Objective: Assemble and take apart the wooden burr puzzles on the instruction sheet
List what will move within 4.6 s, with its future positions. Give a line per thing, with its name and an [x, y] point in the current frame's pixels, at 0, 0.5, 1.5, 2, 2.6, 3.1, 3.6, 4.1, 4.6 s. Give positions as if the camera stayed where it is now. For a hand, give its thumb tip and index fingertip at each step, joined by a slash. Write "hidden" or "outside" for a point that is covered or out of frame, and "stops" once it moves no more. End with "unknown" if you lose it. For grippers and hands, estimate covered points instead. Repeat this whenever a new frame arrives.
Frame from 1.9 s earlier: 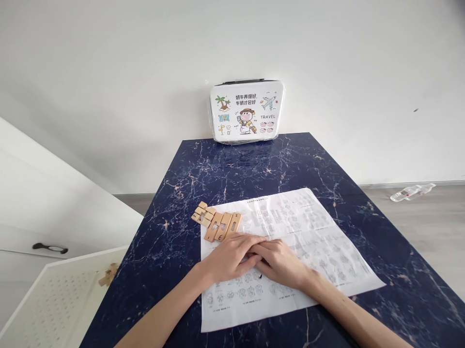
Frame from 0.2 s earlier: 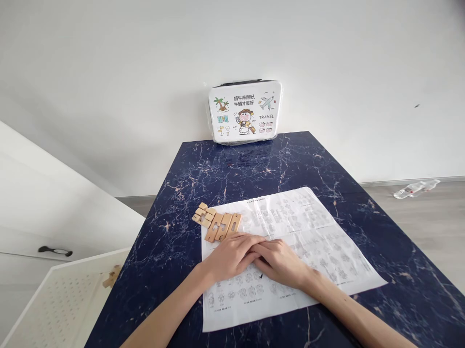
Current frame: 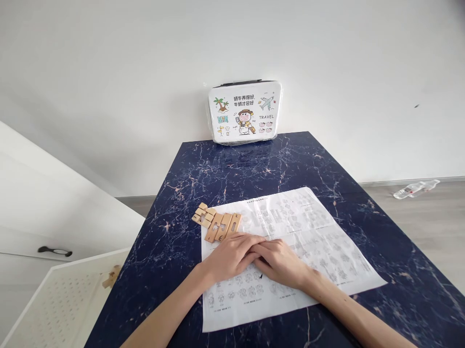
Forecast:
pale notched wooden block: [200, 213] [200, 213] [200, 213] [198, 216] [196, 219] [189, 226] [180, 241] [213, 259] [252, 274]
pale notched wooden block: [209, 217] [209, 217] [209, 217] [209, 217] [204, 219] [196, 228] [187, 241] [220, 259] [260, 282]
left hand: [259, 254]/[269, 242] [260, 255]/[269, 242] [248, 240]/[250, 230] [205, 203]/[209, 202] [204, 227]/[201, 212] [192, 239]/[192, 226] [184, 256]/[180, 242] [210, 278]/[209, 259] [254, 302]/[256, 276]
right hand: [256, 255]/[253, 261] [256, 255]/[252, 261] [253, 252]/[248, 258] [254, 251]/[246, 256] [253, 252]/[245, 256] [254, 253]/[245, 256] [255, 252]/[247, 256] [266, 274]/[257, 267] [273, 284]/[267, 272]

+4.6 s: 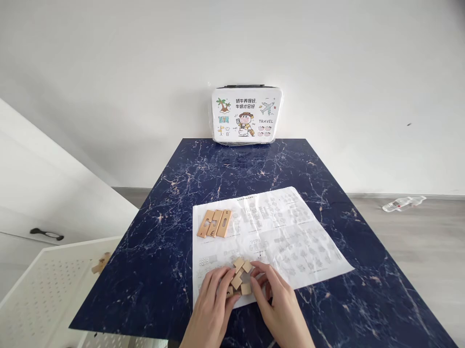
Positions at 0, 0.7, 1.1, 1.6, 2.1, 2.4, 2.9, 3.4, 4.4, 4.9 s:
pale notched wooden block: [235, 268] [233, 273] [235, 272] [233, 274] [223, 270] [222, 271] [221, 272] [217, 271] [210, 284] [210, 278]
pale notched wooden block: [241, 288] [235, 296] [241, 296] [241, 296] [237, 299] [237, 298] [242, 291] [242, 291] [242, 293] [242, 298]
pale notched wooden block: [241, 275] [240, 279] [241, 279] [242, 278] [231, 275] [237, 271] stops
left hand: [235, 293]/[238, 270] [230, 297]/[235, 275] [227, 295]/[238, 275] [231, 297]/[244, 280] [222, 285]/[227, 276] [213, 283]/[219, 271] [220, 285]/[220, 270] [209, 281]/[207, 265] [195, 273]/[200, 295] [198, 274]/[205, 277]
right hand: [253, 277]/[249, 267] [253, 292]/[248, 293] [253, 293]/[246, 294] [252, 295]/[243, 294] [244, 301]/[240, 293] [242, 302]/[243, 297] [248, 297]/[247, 293] [247, 295]/[249, 292] [248, 299]/[248, 294] [251, 301]/[249, 298]

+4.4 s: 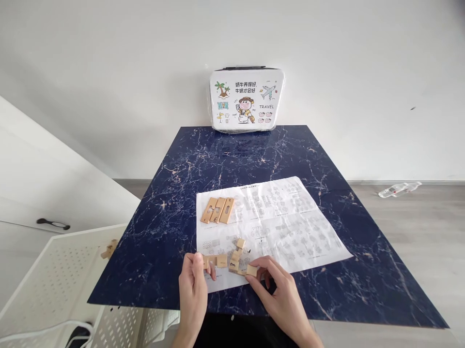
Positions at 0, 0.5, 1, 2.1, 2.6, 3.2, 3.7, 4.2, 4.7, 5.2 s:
pale notched wooden block: [214, 261] [214, 256] [242, 250] [257, 273] [250, 283] [244, 286] [231, 278] [221, 269] [219, 275] [222, 281]
pale notched wooden block: [243, 269] [245, 272] [256, 268] [257, 266] [251, 274] [239, 279] [227, 271] [218, 261] [216, 266] [219, 273]
pale notched wooden block: [238, 251] [238, 251] [238, 251] [238, 251] [238, 251] [238, 251] [238, 251] [237, 253] [236, 275] [233, 280]
left hand: [199, 252]/[205, 271] [202, 252]/[208, 256] [235, 261]/[239, 251] [254, 285]/[252, 269] [249, 293]/[247, 276] [254, 307]/[240, 261] [241, 295]/[228, 258] [229, 281]/[216, 248] [228, 288]/[216, 253] [230, 296]/[220, 258]
right hand: [250, 274]/[250, 270] [252, 274]/[251, 273] [265, 269]/[263, 266] [265, 271]/[265, 269] [259, 274]/[259, 270] [249, 271]/[246, 270] [240, 264]/[238, 260] [237, 265]/[239, 241] [241, 283]/[233, 256] [235, 287]/[226, 266]

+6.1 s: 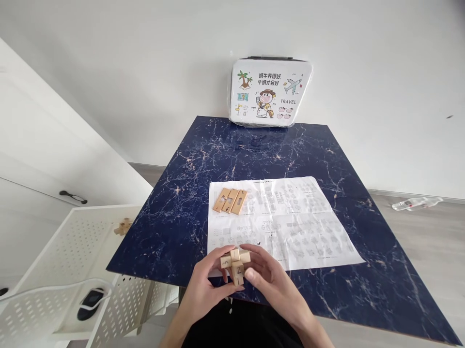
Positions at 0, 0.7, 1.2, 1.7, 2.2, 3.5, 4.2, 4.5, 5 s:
pale notched wooden block: [236, 266] [236, 271] [284, 221] [315, 208] [309, 206] stops
pale notched wooden block: [235, 259] [236, 268] [284, 220] [315, 207] [309, 205] stops
pale notched wooden block: [238, 272] [234, 272] [285, 222] [317, 209] [310, 207] stops
left hand: [243, 284]/[237, 248] [240, 293]/[235, 251] [238, 281]/[232, 241] [237, 276]/[236, 248] [235, 273]/[237, 250] [241, 217]/[237, 188] [241, 216]/[239, 189] [241, 214]/[240, 189] [241, 213]/[246, 194]
right hand: [244, 267]/[237, 248] [245, 263]/[254, 288] [295, 225]/[286, 242] [321, 212]/[314, 223] [310, 220]/[302, 237] [274, 242]/[271, 263] stops

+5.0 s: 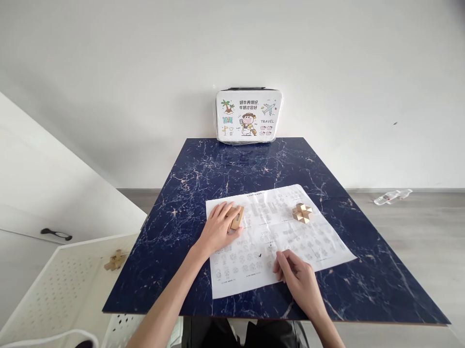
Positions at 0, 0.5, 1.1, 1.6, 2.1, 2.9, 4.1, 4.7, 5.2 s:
flat wooden slat with side notch: hidden hidden [244, 255] [244, 254] [244, 254] [242, 258] [241, 277] [237, 279] [237, 279]
flat wooden slat with closed slot: [237, 218] [255, 255] [255, 255] [255, 256] [258, 257] [259, 258] [260, 275] [253, 282] [250, 282]
left hand: [241, 228]/[243, 208] [264, 278]/[262, 238] [240, 267]/[235, 241] [240, 267]/[242, 247] [242, 269]/[242, 253] [236, 268]/[237, 263] [221, 265]/[227, 261] [226, 264]/[236, 268] [226, 264]/[233, 276]
right hand: [277, 252]/[277, 273] [275, 255]/[277, 275] [269, 259]/[266, 260] [255, 270]/[258, 242] [255, 269]/[261, 243] [259, 269]/[264, 242] [265, 304]/[263, 253] [256, 312]/[257, 258] [249, 306]/[253, 258]

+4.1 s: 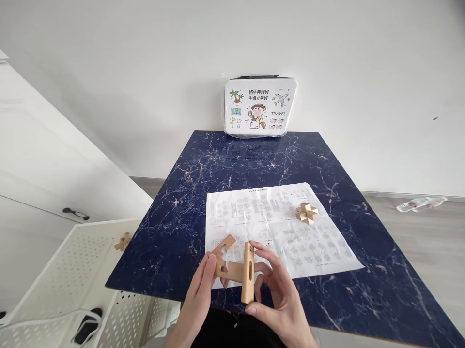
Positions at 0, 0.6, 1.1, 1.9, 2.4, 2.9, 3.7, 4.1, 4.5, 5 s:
flat wooden slat with side notch: [231, 272] [227, 274] [227, 274] [229, 274] [229, 276] [233, 278] [233, 280] [239, 280] stops
flat wooden slat with closed slot: [248, 273] [241, 279] [239, 278] [243, 281] [241, 282] [242, 282] [235, 283] [232, 281] [235, 285] [237, 283]
left hand: [213, 257]/[221, 254] [216, 257]/[228, 262] [216, 257]/[224, 270] [220, 261]/[223, 278] [218, 261]/[223, 278] [221, 263]/[225, 278] [221, 266]/[227, 263] [222, 269]/[227, 261] [222, 269]/[229, 262] [221, 266]/[229, 276]
right hand: [248, 303]/[254, 251] [239, 309]/[247, 256] [235, 301]/[244, 255] [247, 302]/[245, 255] [245, 301]/[243, 258] [245, 306]/[238, 260] [241, 304]/[234, 258] [237, 301]/[232, 255] [241, 305]/[233, 256] [240, 303]/[237, 257]

